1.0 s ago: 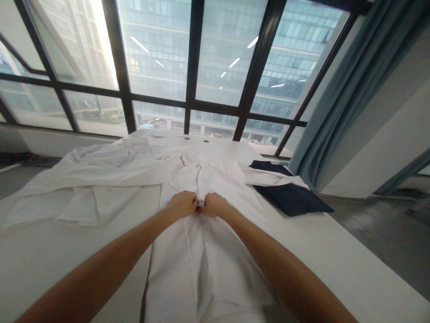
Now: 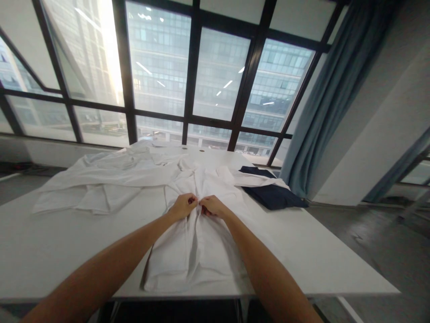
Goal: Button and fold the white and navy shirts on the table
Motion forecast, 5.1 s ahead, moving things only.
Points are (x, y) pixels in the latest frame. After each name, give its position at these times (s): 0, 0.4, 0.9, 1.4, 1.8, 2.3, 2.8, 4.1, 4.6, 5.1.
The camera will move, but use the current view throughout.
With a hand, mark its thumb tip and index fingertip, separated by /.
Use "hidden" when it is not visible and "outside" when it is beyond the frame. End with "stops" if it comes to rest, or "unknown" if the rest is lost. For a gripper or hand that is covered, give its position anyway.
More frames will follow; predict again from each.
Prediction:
white long-sleeved shirt: (198, 220) (198, 219) (196, 218) (189, 236) (187, 226) (147, 167) (132, 173) (115, 174) stops
navy short-sleeved shirt: (270, 193) (270, 193) (270, 193) (270, 193) (270, 193) (270, 193) (270, 193) (196, 184) (215, 224) (206, 230)
left hand: (196, 202)/(197, 204) (196, 205)/(197, 206) (187, 191)/(189, 192) (164, 215)/(167, 213) (154, 204)/(156, 195) unknown
right hand: (201, 204)/(202, 210) (203, 202)/(204, 209) (207, 201)/(208, 207) (209, 217)/(210, 212) (230, 198)/(230, 184) (199, 154)/(204, 156) (188, 163)/(191, 158) (201, 200)/(197, 199) (247, 184)/(236, 186) unknown

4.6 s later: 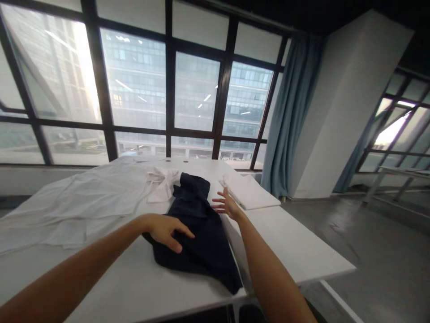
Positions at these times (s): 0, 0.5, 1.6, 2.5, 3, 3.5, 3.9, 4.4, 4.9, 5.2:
navy short-sleeved shirt: (198, 233) (191, 242) (188, 267) (174, 267) (171, 260) (173, 256) (174, 259) (175, 257) (172, 229) (170, 249)
left hand: (184, 242)/(193, 237) (162, 233)/(169, 224) (173, 215)/(172, 212) (153, 213)/(155, 205) (161, 192)/(157, 202) (162, 187)/(160, 194) (173, 192)/(167, 197) (161, 186)/(163, 185) (175, 170)/(173, 160) (174, 203)/(173, 195)

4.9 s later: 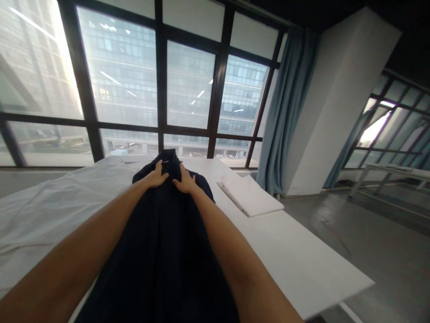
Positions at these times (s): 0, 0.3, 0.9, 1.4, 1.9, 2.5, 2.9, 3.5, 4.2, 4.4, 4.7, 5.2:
navy short-sleeved shirt: (167, 242) (166, 268) (162, 278) (158, 273) (153, 271) (156, 272) (158, 274) (164, 278) (162, 274) stops
left hand: (169, 176)/(166, 163) (168, 214)/(167, 204) (164, 216)/(169, 215) (165, 217)/(165, 215) (168, 213)/(170, 217) (167, 213)/(168, 216) (169, 213)/(169, 216) (178, 212)/(179, 216) (163, 213)/(160, 214) (163, 216)/(162, 217) (165, 214)/(166, 214) (169, 216)/(170, 217)
right hand: (174, 181)/(177, 170) (170, 224)/(170, 208) (166, 212)/(175, 214) (164, 212)/(172, 216) (172, 210)/(174, 213) (172, 214)/(176, 217) (174, 215)/(176, 218) (176, 218)/(175, 218) (168, 214)/(171, 214) (171, 216)/(172, 217) (174, 214)/(172, 216) (173, 210)/(175, 217)

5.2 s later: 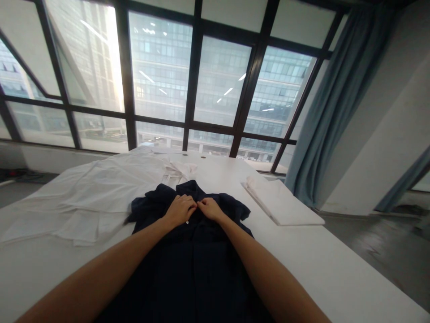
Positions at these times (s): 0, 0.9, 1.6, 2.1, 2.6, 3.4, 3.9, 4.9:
navy short-sleeved shirt: (191, 263) (192, 262) (190, 262) (117, 174) (104, 191) (86, 195) stops
pinkish-white long-sleeved shirt: (281, 203) (281, 203) (281, 203) (281, 203) (281, 203) (257, 172) (188, 205) (183, 243)
left hand: (195, 207)/(195, 209) (192, 201)/(192, 203) (170, 205)/(166, 202) unknown
right hand: (198, 202)/(199, 209) (198, 203)/(198, 210) (224, 216)/(224, 210) (188, 142)/(188, 139) (220, 178)/(223, 175) (259, 162)/(259, 160) (212, 215)/(211, 213) (238, 250)/(239, 254)

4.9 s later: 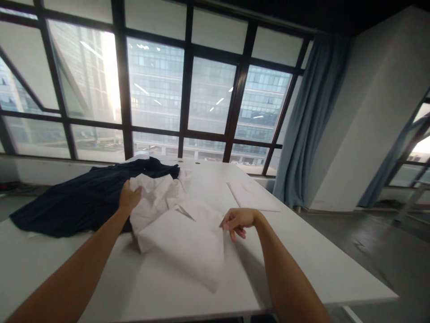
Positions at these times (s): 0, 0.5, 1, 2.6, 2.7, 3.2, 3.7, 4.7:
pinkish-white long-sleeved shirt: (181, 229) (186, 235) (200, 247) hidden (206, 239) (199, 235) (200, 234) (201, 239)
left hand: (141, 186)/(133, 179) (172, 223)/(178, 211) (177, 223)/(180, 202) unknown
right hand: (223, 230)/(225, 234) (204, 220)/(202, 208) (222, 213)/(216, 208) unknown

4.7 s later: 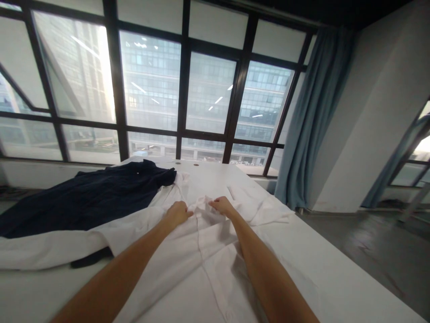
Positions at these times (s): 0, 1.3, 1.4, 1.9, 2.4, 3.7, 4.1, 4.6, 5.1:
pinkish-white long-sleeved shirt: (200, 260) (199, 255) (197, 245) (197, 245) (190, 254) (202, 259) (203, 256) (201, 254) (201, 252)
left hand: (193, 213)/(185, 215) (181, 188)/(178, 192) (183, 172)/(181, 174) (188, 210)/(193, 200) (188, 206)/(187, 207) (197, 207)/(198, 211) (200, 205)/(202, 208) (198, 205)/(197, 210) (199, 206)/(198, 208)
right hand: (210, 203)/(214, 209) (210, 190)/(209, 199) (208, 178)/(204, 184) (194, 209)/(197, 203) (192, 208)/(196, 206) (202, 209)/(202, 213) (202, 208)/(203, 212) stops

